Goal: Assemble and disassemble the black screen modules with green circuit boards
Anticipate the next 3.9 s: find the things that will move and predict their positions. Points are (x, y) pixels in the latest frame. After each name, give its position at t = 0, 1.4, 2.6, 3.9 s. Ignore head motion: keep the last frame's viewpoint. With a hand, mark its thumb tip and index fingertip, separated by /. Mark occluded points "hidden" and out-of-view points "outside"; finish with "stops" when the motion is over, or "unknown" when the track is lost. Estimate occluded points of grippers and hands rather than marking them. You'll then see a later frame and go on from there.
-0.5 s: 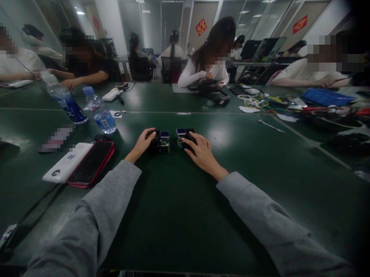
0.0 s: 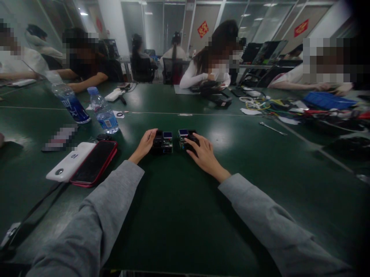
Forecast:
left hand: (155, 130)/(158, 130) (149, 129)/(141, 138) (152, 132)/(143, 140) (153, 128)/(145, 136)
right hand: (190, 151)/(187, 139) (211, 147)/(208, 151) (210, 149)/(204, 154) (202, 146)/(197, 147)

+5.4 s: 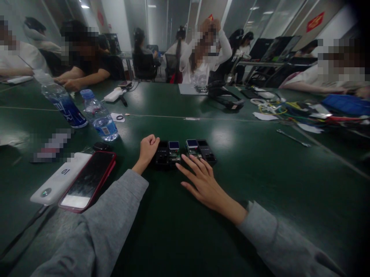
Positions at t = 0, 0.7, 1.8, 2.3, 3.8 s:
right hand: (184, 183)/(178, 164) (185, 182)/(179, 164) (185, 182)/(179, 164) (186, 180)/(179, 163) (211, 159)/(206, 149)

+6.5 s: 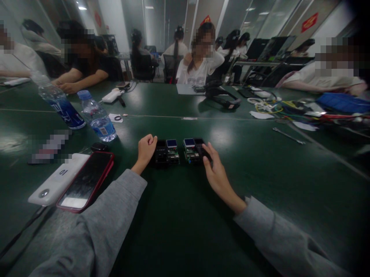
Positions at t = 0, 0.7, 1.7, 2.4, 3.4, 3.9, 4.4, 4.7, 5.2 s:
black plastic module case: (202, 151) (203, 151) (204, 152) (208, 148) (210, 150) (250, 166) (359, 209) stops
right hand: (205, 158)/(205, 145) (206, 158)/(204, 145) (203, 159)/(206, 144) (217, 153)/(215, 144) (208, 156)/(218, 145) unknown

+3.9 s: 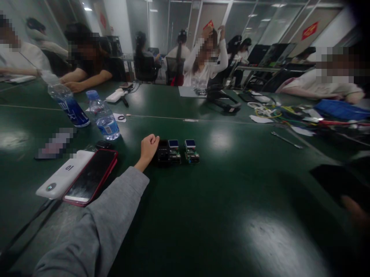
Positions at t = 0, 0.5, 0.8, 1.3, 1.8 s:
black plastic module case: (247, 166) (343, 205) stops

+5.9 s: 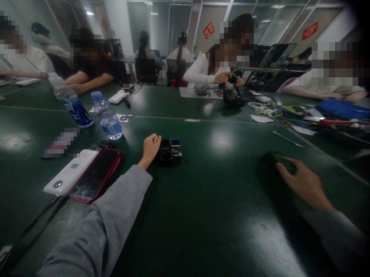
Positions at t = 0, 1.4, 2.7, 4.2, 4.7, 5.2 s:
green circuit board with screen: (176, 151) (188, 149) (192, 150) (196, 150) stops

